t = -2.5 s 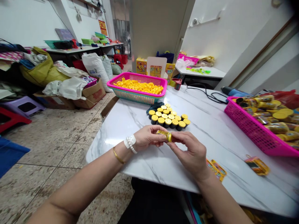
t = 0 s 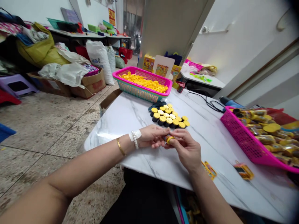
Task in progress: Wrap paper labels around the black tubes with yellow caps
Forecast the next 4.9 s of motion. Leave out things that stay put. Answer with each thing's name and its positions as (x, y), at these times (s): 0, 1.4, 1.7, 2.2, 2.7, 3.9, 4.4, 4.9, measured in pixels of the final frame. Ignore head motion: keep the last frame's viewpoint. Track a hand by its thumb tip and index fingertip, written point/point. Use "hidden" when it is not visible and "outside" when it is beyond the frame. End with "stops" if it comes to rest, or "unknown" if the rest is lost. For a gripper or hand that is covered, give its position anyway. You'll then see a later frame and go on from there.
yellow printed paper label: hidden (165, 128) (163, 136) (170, 130) (171, 128) (169, 126) (165, 132) (165, 129)
left hand: (173, 129)/(169, 139) (170, 129)/(164, 134) (165, 126)/(159, 133) (170, 126)/(167, 132) (170, 125)/(163, 129) (168, 123)/(162, 124) (169, 129)/(164, 134) (167, 126)/(165, 130)
right hand: (170, 139)/(170, 134) (169, 133)/(167, 128) (165, 128)/(166, 136) (174, 126)/(173, 135) (177, 125)/(175, 133) (171, 128)/(168, 130) (174, 126)/(171, 130) (178, 129)/(179, 125)

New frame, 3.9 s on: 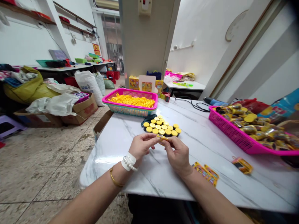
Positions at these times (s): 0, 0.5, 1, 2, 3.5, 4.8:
black tube with yellow cap: (174, 134) (174, 134) (175, 137) (167, 144) (163, 143) (167, 151)
yellow printed paper label: (163, 139) (161, 146) (160, 143) (160, 141) (162, 143) (166, 151)
left hand: (161, 138)/(156, 138) (163, 143)/(160, 148) (161, 140)/(160, 144) (158, 136)/(157, 140) (164, 138)/(161, 143) (168, 144)/(167, 152)
right hand: (165, 141)/(164, 143) (167, 139)/(166, 143) (174, 139)/(174, 135) (167, 147)/(169, 142) (168, 148)/(166, 141) (169, 157)/(168, 154)

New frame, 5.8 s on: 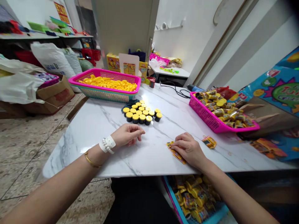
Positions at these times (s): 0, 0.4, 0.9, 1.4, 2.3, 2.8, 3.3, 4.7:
black tube with yellow cap: (158, 117) (158, 117) (158, 117) (158, 117) (158, 117) (159, 121) (150, 125) (144, 128)
yellow printed paper label: (173, 147) (141, 129) (145, 125) (142, 126) (142, 130) (139, 130) (140, 126) (142, 127)
left hand: (148, 131)/(145, 136) (142, 127)/(140, 131) (136, 120)/(137, 128) (140, 125)/(139, 125) (142, 128)/(140, 129) (139, 127)/(139, 129) (139, 125)/(138, 126) (146, 122)/(147, 129)
right hand: (173, 143)/(171, 144) (145, 130)/(142, 125) (146, 121)/(148, 131) (144, 123)/(146, 131) (155, 116)/(160, 117) (159, 123)/(159, 119) (149, 128)/(150, 124) (149, 132)/(147, 125)

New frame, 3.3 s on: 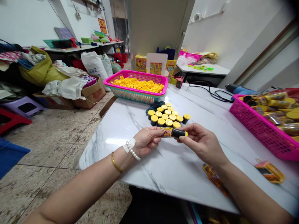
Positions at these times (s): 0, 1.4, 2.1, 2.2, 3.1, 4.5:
black tube with yellow cap: (179, 133) (172, 135) (173, 134) (172, 135) (170, 131) (170, 135)
left hand: (167, 131)/(165, 132) (177, 130)/(175, 137) (178, 137)/(174, 135) (179, 137)/(176, 131) (177, 134)/(173, 131) (172, 132)/(169, 132)

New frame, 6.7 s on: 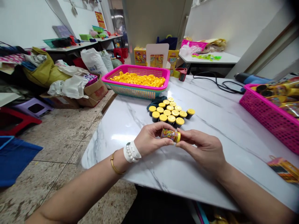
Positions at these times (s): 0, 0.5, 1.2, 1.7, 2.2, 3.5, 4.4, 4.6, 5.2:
black tube with yellow cap: (171, 135) (171, 135) (172, 133) (173, 136) (178, 146) hidden hidden hidden hidden
yellow printed paper label: (170, 134) (169, 135) (170, 133) (172, 136) (177, 146) hidden hidden hidden hidden
yellow printed paper label: hidden hidden hidden hidden hidden (209, 153) (193, 138) (194, 135) (184, 137)
left hand: (176, 143)/(175, 132) (177, 142)/(177, 132) (178, 135)/(174, 131) (180, 140)/(177, 134) (179, 132)/(177, 142) (211, 151)/(197, 154) (188, 134)/(185, 137) (185, 131)/(183, 135) (182, 133)/(179, 134)
right hand: (178, 143)/(176, 132) (177, 142)/(176, 134) (179, 141)/(178, 131) (178, 143)/(175, 129) (181, 147)/(180, 140) (216, 157)/(211, 154) (199, 134)/(198, 146) (199, 132)/(198, 142) (192, 116)/(187, 106)

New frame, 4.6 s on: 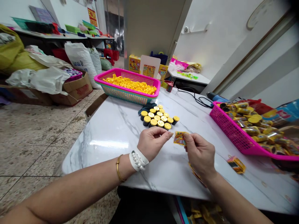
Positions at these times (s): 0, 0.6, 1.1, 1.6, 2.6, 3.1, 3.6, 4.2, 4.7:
black tube with yellow cap: (176, 121) (176, 121) (179, 128) (174, 130) (188, 128) (179, 127) (179, 126) stops
yellow printed paper label: (180, 138) (172, 139) (166, 129) (167, 129) (183, 125) (176, 127) (176, 126) stops
left hand: (174, 134)/(172, 137) (171, 136)/(168, 137) (162, 128)/(162, 128) (165, 127)/(161, 129) (187, 123)/(180, 129) (185, 129)/(177, 127) (187, 127)/(179, 127) (188, 127)/(182, 124) (183, 122)/(176, 127)
right hand: (184, 135)/(182, 144) (178, 123)/(174, 114) (182, 128)/(180, 124) (174, 134)/(177, 128) (195, 126)/(189, 126) (183, 131)/(183, 120) (183, 131)/(184, 124) (181, 131)/(182, 125) (180, 132)/(182, 126)

